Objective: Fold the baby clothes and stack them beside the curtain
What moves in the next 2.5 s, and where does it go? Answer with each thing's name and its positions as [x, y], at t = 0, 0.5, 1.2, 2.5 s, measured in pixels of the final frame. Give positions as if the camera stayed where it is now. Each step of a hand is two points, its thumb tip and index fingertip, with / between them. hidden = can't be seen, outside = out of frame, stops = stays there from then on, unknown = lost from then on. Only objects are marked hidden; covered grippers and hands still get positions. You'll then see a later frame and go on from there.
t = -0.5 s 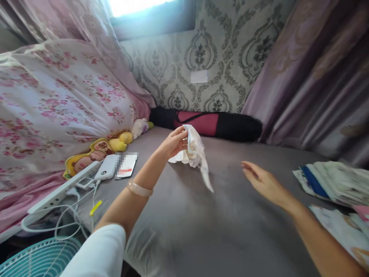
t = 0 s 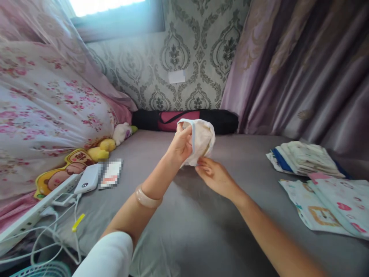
white baby shirt with blue trim: [198, 141] [194, 150] [184, 182] [189, 182]
left hand: [195, 124]/[190, 116] [161, 122]/[167, 122] [171, 182]/[175, 188] [154, 173]/[157, 171]
right hand: [197, 168]/[195, 163] [209, 159]/[205, 152] [211, 189]/[208, 190] [219, 179]/[214, 178]

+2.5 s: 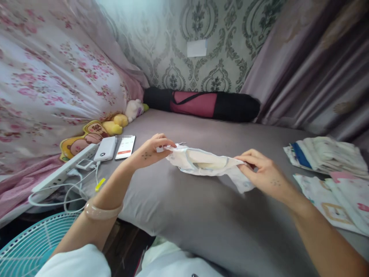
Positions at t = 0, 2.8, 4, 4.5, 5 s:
white baby shirt with blue trim: [206, 163] [208, 158] [207, 153] [208, 156] [205, 155]
left hand: [171, 150]/[173, 149] [174, 131]/[171, 136] [200, 161]/[202, 162] [195, 149]/[198, 149] [198, 144]/[197, 137]
right hand: [238, 163]/[232, 162] [252, 144]/[254, 150] [211, 164]/[210, 164] [218, 152]/[214, 153] [212, 145]/[214, 140]

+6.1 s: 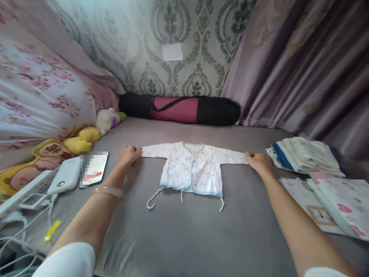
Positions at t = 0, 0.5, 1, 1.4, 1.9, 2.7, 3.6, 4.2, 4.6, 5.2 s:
left hand: [141, 148]/[136, 151] [142, 150]/[139, 153] [140, 150]/[137, 152] [140, 150]/[138, 152] [140, 150]/[138, 153] [143, 150]/[142, 151] [187, 135]/[185, 131] [179, 138]/[183, 136] [182, 152]/[184, 149] [179, 153]/[178, 147]
right hand: [247, 153]/[252, 157] [243, 147]/[238, 149] [209, 133]/[210, 133] [188, 146]/[189, 145] [201, 152]/[207, 146] [187, 151]/[187, 146] [228, 155]/[220, 152] [209, 153]/[206, 148] [183, 153]/[184, 145] [193, 153]/[194, 147]

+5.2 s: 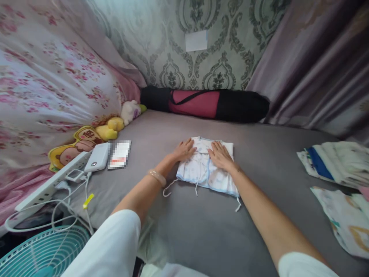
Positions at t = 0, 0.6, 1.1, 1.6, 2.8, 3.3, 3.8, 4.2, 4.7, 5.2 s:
white baby shirt with blue trim: [207, 165] [210, 166] [210, 167] [210, 176] [210, 172] stops
left hand: [195, 149]/[195, 143] [185, 173]/[177, 178] [180, 174]/[177, 170] [185, 185]/[183, 182] [198, 195]/[204, 196] [216, 187]/[217, 175] [211, 170]/[207, 170] [205, 166]/[203, 167] [214, 189]/[212, 174] [183, 184]/[185, 178]
right hand: [210, 150]/[212, 144] [238, 183]/[243, 191] [237, 188]/[240, 185] [238, 195]/[241, 195] [209, 197]/[201, 202] [219, 188]/[217, 174] [220, 189]/[216, 175] [220, 189]/[217, 175] [216, 192]/[212, 176] [219, 192]/[214, 177]

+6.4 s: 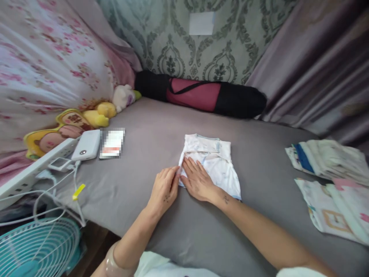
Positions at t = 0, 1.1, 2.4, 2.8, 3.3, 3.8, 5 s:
white baby shirt with blue trim: [208, 164] [213, 166] [208, 167] [210, 166] [212, 166] [215, 178] [210, 159]
left hand: [178, 176]/[182, 169] [188, 182]/[193, 168] [198, 149]/[195, 140] [172, 174]/[181, 168] [178, 185]/[185, 184] [178, 192]/[185, 194] [182, 133]/[182, 139]
right hand: [182, 177]/[182, 162] [235, 178]/[231, 162] [223, 148]/[221, 141] [250, 190]/[240, 176] [248, 199]/[231, 192] [261, 216]/[242, 208] unknown

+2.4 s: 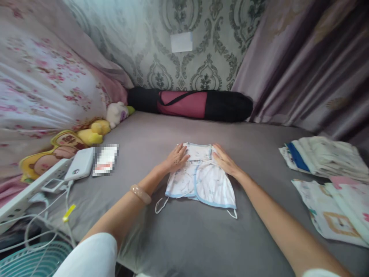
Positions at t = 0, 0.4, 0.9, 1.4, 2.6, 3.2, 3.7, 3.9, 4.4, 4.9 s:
white baby shirt with blue trim: [199, 175] [199, 174] [200, 174] [200, 187] [201, 166] stops
left hand: [189, 157]/[186, 148] [161, 186]/[170, 179] [166, 198]/[175, 195] [162, 206]/[171, 206] [171, 143]/[172, 149] [178, 150]/[176, 157] [167, 149]/[167, 150] [180, 155]/[183, 150] [195, 168]/[191, 154] [186, 162]/[186, 152]
right hand: [213, 154]/[211, 146] [242, 195]/[231, 182] [238, 206]/[221, 200] [251, 224]/[231, 217] unknown

